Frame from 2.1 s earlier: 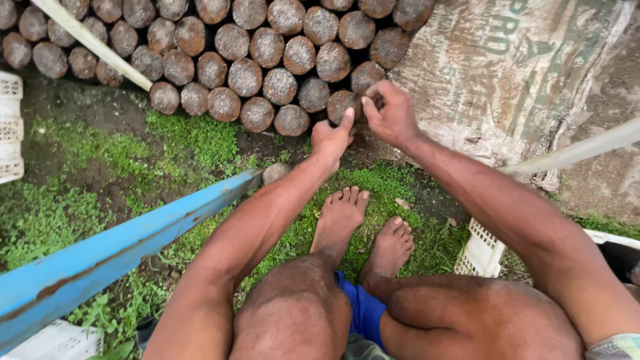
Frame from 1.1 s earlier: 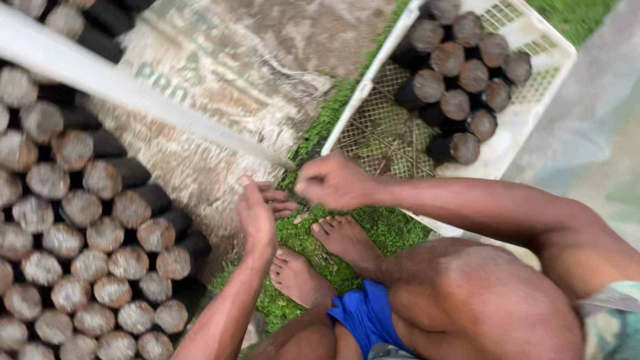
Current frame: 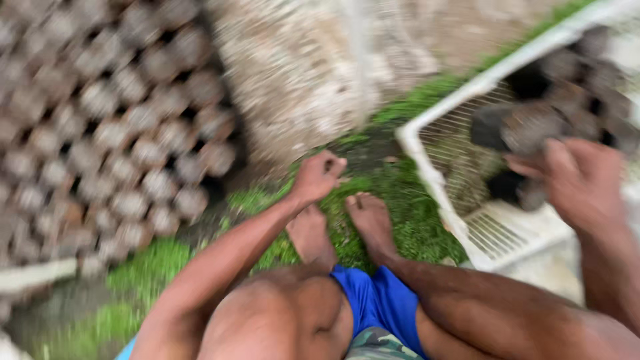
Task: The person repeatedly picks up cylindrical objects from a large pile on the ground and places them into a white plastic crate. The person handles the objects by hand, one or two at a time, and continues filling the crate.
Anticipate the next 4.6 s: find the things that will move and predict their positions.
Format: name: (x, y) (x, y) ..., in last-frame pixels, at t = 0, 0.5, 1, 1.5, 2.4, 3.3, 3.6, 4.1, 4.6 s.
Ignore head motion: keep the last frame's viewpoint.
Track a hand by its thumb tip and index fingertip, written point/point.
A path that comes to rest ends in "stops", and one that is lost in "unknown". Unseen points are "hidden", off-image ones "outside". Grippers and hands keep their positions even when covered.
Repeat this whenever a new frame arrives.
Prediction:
soil-filled black polybag: (530, 128) (254, 173) (225, 177) (229, 164) stops
soil-filled black polybag: (556, 172) (556, 172) (556, 172) (556, 172) (556, 172) (537, 168) (547, 167) (345, 119) (269, 92)
soil-filled black polybag: (534, 217) (534, 217) (534, 217) (534, 217) (534, 217) (525, 210) (544, 213) (422, 145) (276, 22)
left hand: (344, 161)/(338, 167) (236, 199)/(244, 195) (213, 183)/(225, 203) (246, 167)/(278, 175) (622, 200)/(586, 198) (565, 175)/(543, 167) (569, 178)/(538, 177) (288, 151)/(289, 164) (218, 99)/(221, 114)
right hand: (554, 147)/(531, 163) (256, 177)/(268, 189) (215, 180)/(227, 183) (261, 160)/(273, 168) (582, 240)/(557, 233) (543, 231)/(538, 231) (573, 245)/(559, 244) (448, 162)/(436, 181) (275, 21)/(283, 42)

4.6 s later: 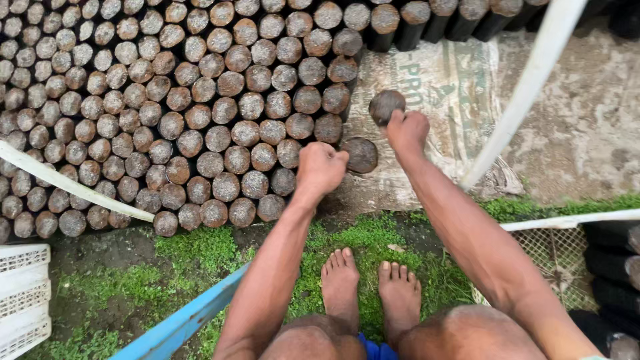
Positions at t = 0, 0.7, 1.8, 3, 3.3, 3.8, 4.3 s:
soil-filled black polybag: (359, 155) (359, 114) (372, 72) hidden hidden hidden hidden
soil-filled black polybag: (387, 107) (367, 44) (356, 38) stops
soil-filled black polybag: hidden hidden hidden (624, 268) (628, 269) (584, 292) (568, 285)
soil-filled black polybag: outside outside outside outside outside outside (625, 294)
left hand: (343, 152)/(337, 163) (349, 117)/(343, 128) (364, 91)/(378, 67) (610, 293)/(582, 283) (609, 284)/(582, 273) (619, 297)/(569, 277) (596, 290)/(556, 256)
right hand: (396, 109)/(395, 125) (370, 56)/(365, 68) (389, 75)/(385, 74) (628, 283)/(607, 275) (632, 281)/(610, 281) (600, 316)/(582, 318) (621, 300)/(593, 290)

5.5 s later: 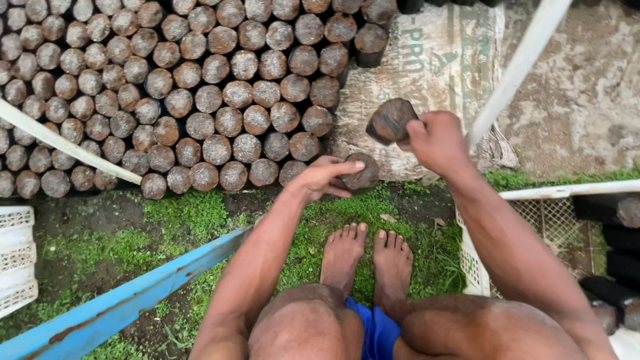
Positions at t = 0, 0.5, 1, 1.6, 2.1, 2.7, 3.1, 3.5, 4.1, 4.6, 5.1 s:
soil-filled black polybag: (359, 171) (363, 126) (348, 103) (350, 108) (353, 112) (347, 107) stops
soil-filled black polybag: (394, 119) (359, 71) (357, 66) (360, 74) (362, 80) (354, 76) stops
soil-filled black polybag: (590, 215) (590, 215) (590, 215) (590, 215) (590, 215) (590, 215) (588, 215) (573, 226) (513, 244) (469, 247) (383, 185)
soil-filled black polybag: (625, 211) (625, 211) (625, 211) (625, 211) (625, 211) (625, 211) (625, 211) (625, 211) (625, 211) outside (631, 219)
left hand: (359, 166)/(354, 170) (359, 119)/(357, 123) (344, 97)/(353, 113) (351, 99)/(350, 108) (354, 105)/(356, 116) (449, 175)/(434, 199) (616, 241)/(580, 251) (615, 251)/(572, 229) (622, 264)/(578, 243) (559, 243)/(540, 221) (394, 178)/(386, 168)
right hand: (413, 127)/(409, 142) (372, 77)/(374, 87) (369, 93)/(361, 103) (373, 74)/(377, 81) (379, 67)/(381, 74) (511, 203)/(495, 209) outside/(622, 248) outside/(633, 271) outside/(621, 272) (624, 208)/outside unknown

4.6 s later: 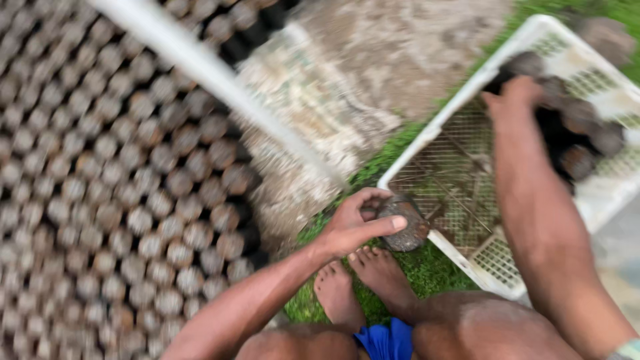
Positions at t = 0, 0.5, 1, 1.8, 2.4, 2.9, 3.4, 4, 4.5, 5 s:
soil-filled black polybag: (402, 223) (276, 244) (232, 218) (231, 222) (244, 212) stops
soil-filled black polybag: (523, 68) (502, 95) (473, 134) (326, 240) (245, 243) (239, 251) (256, 239) stops
soil-filled black polybag: (553, 100) (553, 100) (553, 100) (553, 100) (553, 100) (553, 100) (553, 100) hidden hidden (348, 223)
left hand: (399, 222)/(394, 196) (273, 245)/(274, 229) (228, 223)/(236, 221) (232, 223)/(240, 224) (230, 276)/(243, 265) (242, 256)/(252, 265) (345, 238)/(344, 232) (358, 247)/(352, 243) (296, 275)/(291, 273) (293, 292)/(276, 276)

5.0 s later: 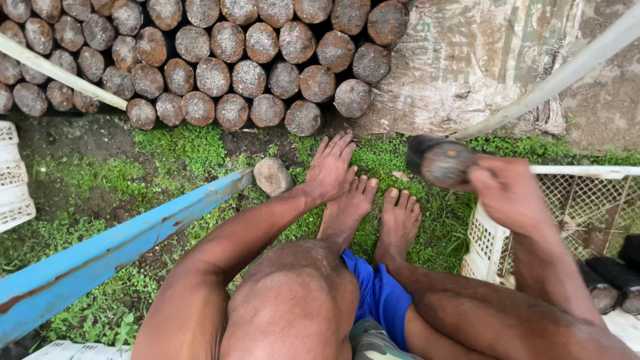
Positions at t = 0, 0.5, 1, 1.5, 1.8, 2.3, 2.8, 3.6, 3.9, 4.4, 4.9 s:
soil-filled black polybag: (446, 164) (389, 132) (416, 95) outside outside outside outside outside outside outside outside
left hand: (352, 170)/(349, 144) (357, 151)/(353, 144) (381, 140)/(379, 133) outside outside outside outside outside outside outside outside
right hand: (480, 174)/(469, 183) (405, 141)/(401, 151) (428, 103)/(429, 123) outside outside outside outside outside outside (453, 1)/outside (415, 93)/(413, 107)

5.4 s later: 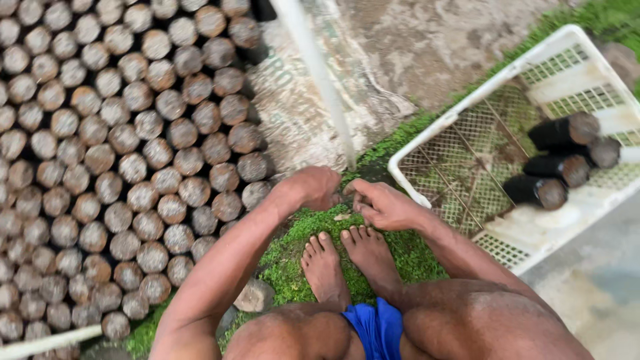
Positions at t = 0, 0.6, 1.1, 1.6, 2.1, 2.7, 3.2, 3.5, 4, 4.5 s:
soil-filled black polybag: (244, 32) (244, 32) (244, 32) (244, 39) (269, 65) (267, 70) outside outside outside outside
left hand: (337, 200)/(327, 191) (335, 174)/(318, 181) (257, 52)/(267, 69) (254, 55)/(264, 65) (272, 82)/(280, 92) (267, 83)/(276, 90) (250, 3)/(258, 20) (254, 3)/(249, 15) (263, 7)/(232, 7) (293, 41)/(269, 25)
right hand: (358, 205)/(351, 198) (406, 129)/(401, 134) (257, 6)/(262, 3) (246, 6)/(252, 5) (252, 5)/(254, 5) (313, 5)/(313, 1) (366, 20)/(374, 18) (368, 20)/(373, 21) (355, 20)/(361, 18) (370, 18)/(378, 20)

